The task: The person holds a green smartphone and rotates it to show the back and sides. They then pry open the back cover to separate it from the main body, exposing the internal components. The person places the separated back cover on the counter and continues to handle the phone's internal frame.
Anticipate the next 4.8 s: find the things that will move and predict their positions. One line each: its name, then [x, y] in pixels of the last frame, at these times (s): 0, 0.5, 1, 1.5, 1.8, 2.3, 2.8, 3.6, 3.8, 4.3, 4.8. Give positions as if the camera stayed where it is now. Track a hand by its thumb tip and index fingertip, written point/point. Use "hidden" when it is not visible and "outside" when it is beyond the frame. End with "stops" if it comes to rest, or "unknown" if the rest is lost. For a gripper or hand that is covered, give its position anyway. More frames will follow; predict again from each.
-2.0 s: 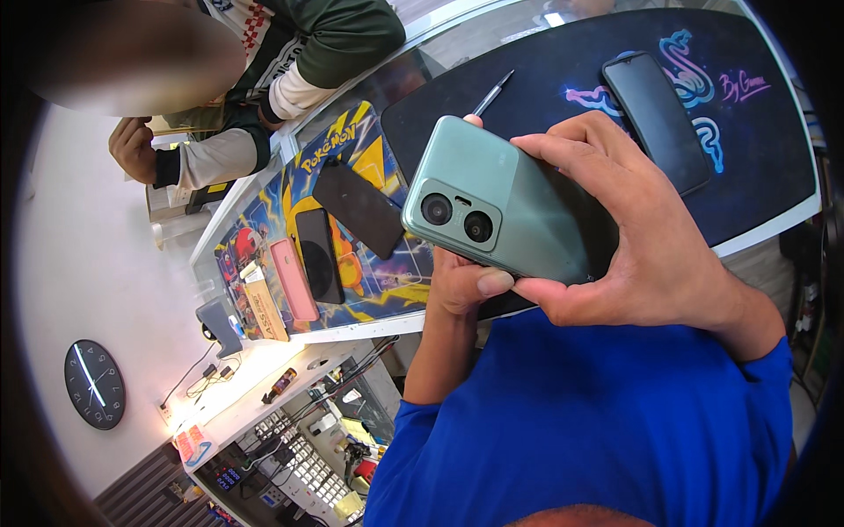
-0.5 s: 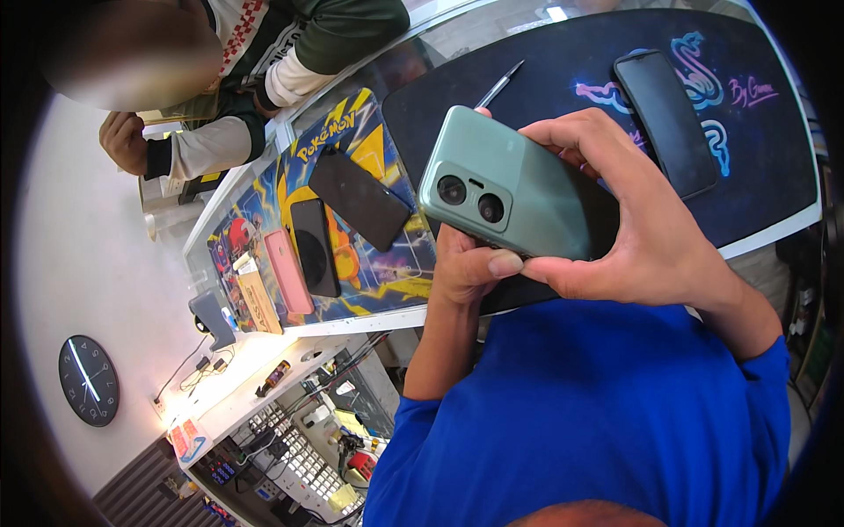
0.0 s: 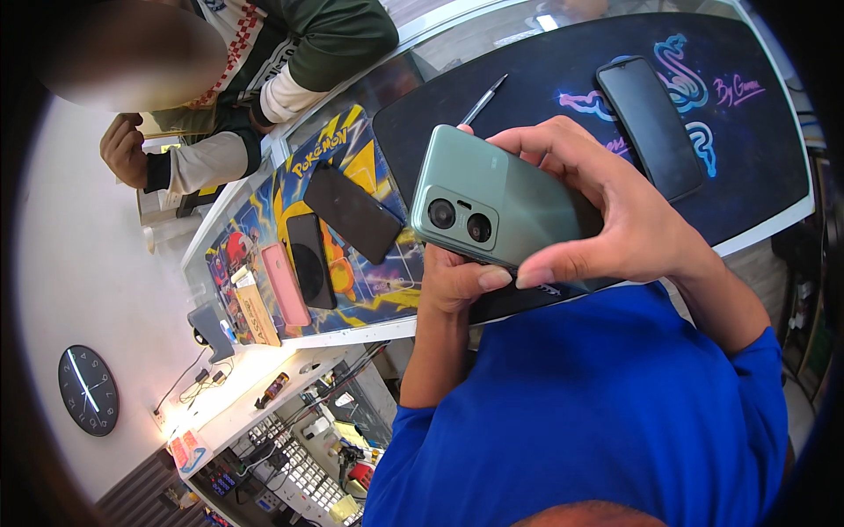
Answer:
green phone back cover: [506, 208] [497, 228] [528, 209] [519, 182] [511, 186] [511, 189] [512, 192] [507, 217] [509, 216] [495, 202] [496, 203]
smartphone main body with battery and cameras: [506, 208] [497, 228] [528, 209] [533, 180] [522, 180] [525, 180] [526, 176] [520, 184] stops
left hand: [515, 275]/[454, 129] [492, 320]/[422, 118] [456, 285]/[441, 94] [553, 204]/[448, 98] [536, 198]/[443, 100] [535, 204]/[440, 99] [536, 199]/[434, 93] [478, 178]/[398, 100] [479, 180]/[396, 98] [522, 200]/[410, 101] [517, 220]/[406, 108]
right hand: [522, 277]/[499, 149] [553, 114]/[504, 167] [580, 147]/[487, 196] [568, 220]/[526, 134] [550, 220]/[513, 138] [556, 222]/[513, 141] [565, 214]/[512, 136] [550, 203]/[493, 137] [549, 206]/[495, 138] [561, 215]/[516, 141] [580, 229]/[512, 140]

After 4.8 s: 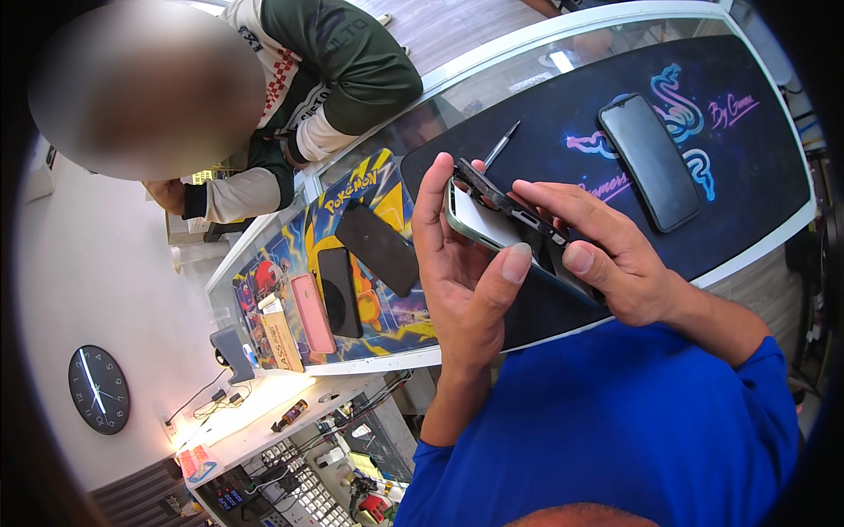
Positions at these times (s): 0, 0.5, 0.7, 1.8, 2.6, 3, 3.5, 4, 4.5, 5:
green phone back cover: [506, 240] [501, 238] [503, 239] [517, 254] [507, 249] [505, 245] [534, 227] [569, 235] [562, 238] [547, 241]
smartphone main body with battery and cameras: [530, 221] [523, 217] [525, 216] [539, 219] [534, 210] [529, 209] [544, 205] [570, 186] [568, 199] [567, 213]
left hand: [523, 252]/[431, 158] [522, 244]/[431, 162] [523, 249]/[432, 163] [509, 258]/[423, 173] [461, 235]/[426, 158] [453, 228]/[428, 158] [514, 190]/[468, 136] [579, 195]/[500, 135] [569, 211]/[486, 143] [558, 235]/[461, 154]
right hand: [577, 258]/[521, 184] [569, 247]/[521, 189] [568, 247]/[521, 189] [579, 252]/[524, 186] [566, 241]/[524, 178] [559, 228]/[519, 176] [564, 217]/[528, 170] [567, 204]/[535, 205] [565, 220]/[538, 214] [565, 233]/[529, 193]

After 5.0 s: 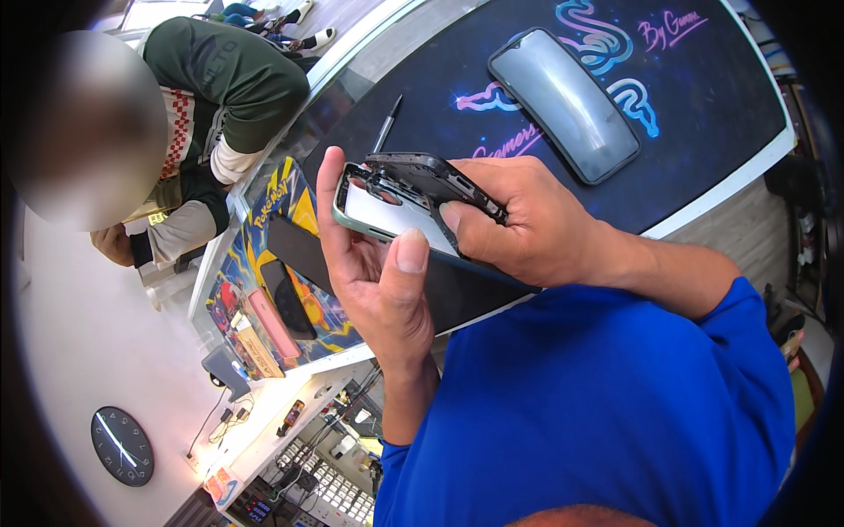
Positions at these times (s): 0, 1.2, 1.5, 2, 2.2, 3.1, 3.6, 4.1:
green phone back cover: [425, 232] [424, 233] [430, 232] [455, 211] [465, 216] [433, 213] [435, 197] [441, 198]
smartphone main body with battery and cameras: [451, 191] [447, 182] [462, 191] [514, 209] [533, 212] [539, 208] [554, 195] [556, 191]
left hand: [416, 232]/[326, 157] [368, 209]/[327, 151] [383, 190]/[351, 138] [413, 136]/[437, 113] [428, 137]/[470, 121] [372, 137]/[457, 146] [374, 126]/[453, 119] [373, 133]/[456, 110]
right hand: [445, 218]/[407, 176] [434, 160]/[419, 210] [460, 115]/[410, 169] [553, 117]/[473, 151] [574, 123]/[490, 154] [603, 112]/[490, 159] [618, 105]/[501, 154] [621, 98]/[499, 156]

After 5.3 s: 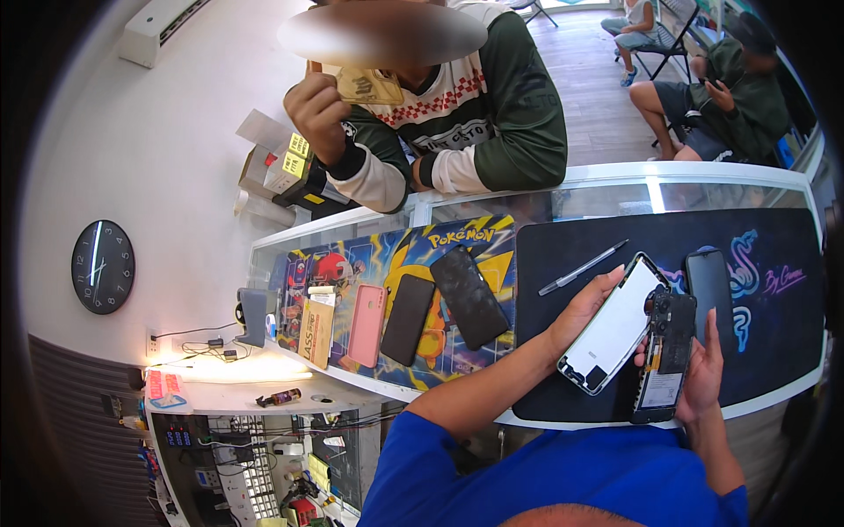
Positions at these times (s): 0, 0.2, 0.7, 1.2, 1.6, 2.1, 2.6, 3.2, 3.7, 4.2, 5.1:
right hand: [715, 311]/[655, 317] [717, 311]/[654, 316] [709, 307]/[646, 310] [716, 313]/[652, 312] [723, 316]/[661, 309] [724, 315]/[662, 308] [725, 310]/[661, 309] [724, 315]/[660, 310] [720, 313]/[661, 305] [729, 314]/[666, 307] [735, 314]/[671, 306]

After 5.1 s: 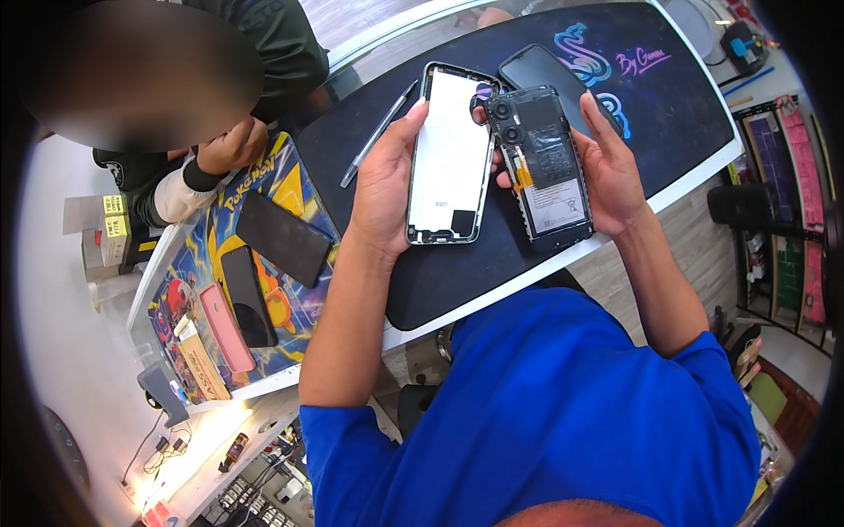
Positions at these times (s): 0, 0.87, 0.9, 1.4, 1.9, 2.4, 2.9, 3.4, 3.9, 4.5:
green phone back cover: [451, 155] [412, 160] [414, 160] [365, 149] [423, 139] [461, 103] [465, 108] stops
smartphone main body with battery and cameras: [542, 166] [538, 167] [538, 167] [545, 150] [564, 132] [565, 133] [572, 135] [567, 135] [569, 134] [580, 138]
left hand: [413, 105]/[473, 106] [353, 102]/[433, 79] [351, 102]/[432, 78] [307, 99]/[379, 70] [383, 79]/[434, 80] [414, 32]/[442, 42] [400, 172]/[401, 142] [378, 202]/[389, 173] [436, 157]/[438, 142] [525, 165]/[535, 127]
right hand: [593, 94]/[504, 120] [583, 93]/[490, 122] [583, 92]/[491, 121] [592, 81]/[504, 98] [612, 67]/[527, 78] [612, 68]/[527, 80] [616, 69]/[534, 82] [612, 68]/[528, 83] [614, 67]/[529, 85] [617, 66]/[537, 94]

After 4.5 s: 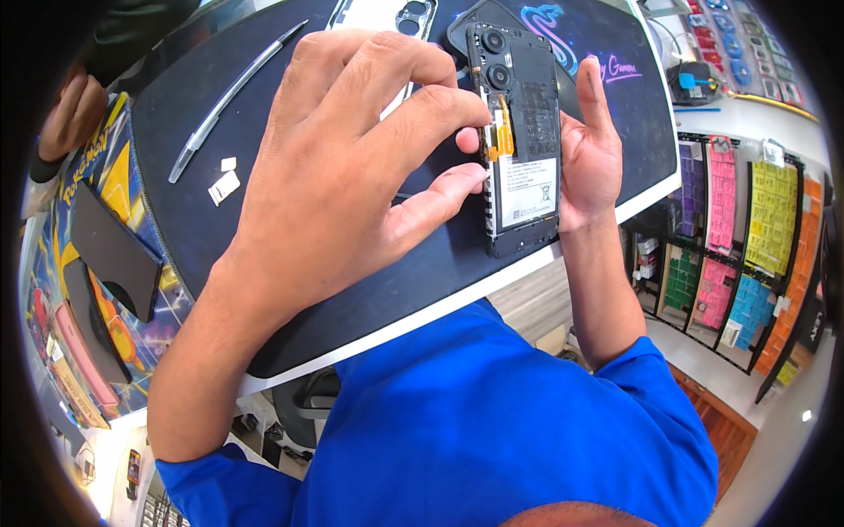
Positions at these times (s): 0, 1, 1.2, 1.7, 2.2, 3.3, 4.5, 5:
smartphone main body with battery and cameras: [520, 142] [546, 144] [550, 143] [554, 145] [546, 146] [469, 101] [241, 251] [255, 231]
black smartphone with glossy screen: [498, 21] [498, 21] [498, 21] [498, 21] [498, 21] [498, 21] [508, 61] [513, 72]
left hand: [438, 171]/[474, 122] [451, 175]/[481, 145] [454, 174]/[481, 146] [462, 175]/[485, 148] [460, 174]/[480, 143] [429, 133]/[402, 109] [236, 314]/[236, 290] [263, 291]/[212, 280]
right hand: [598, 70]/[481, 72] [602, 69]/[487, 69] [601, 67]/[494, 81] [603, 67]/[499, 88] [598, 69]/[493, 76] [583, 65]/[475, 39] [510, 106]/[550, 33] [564, 88]/[576, 51]

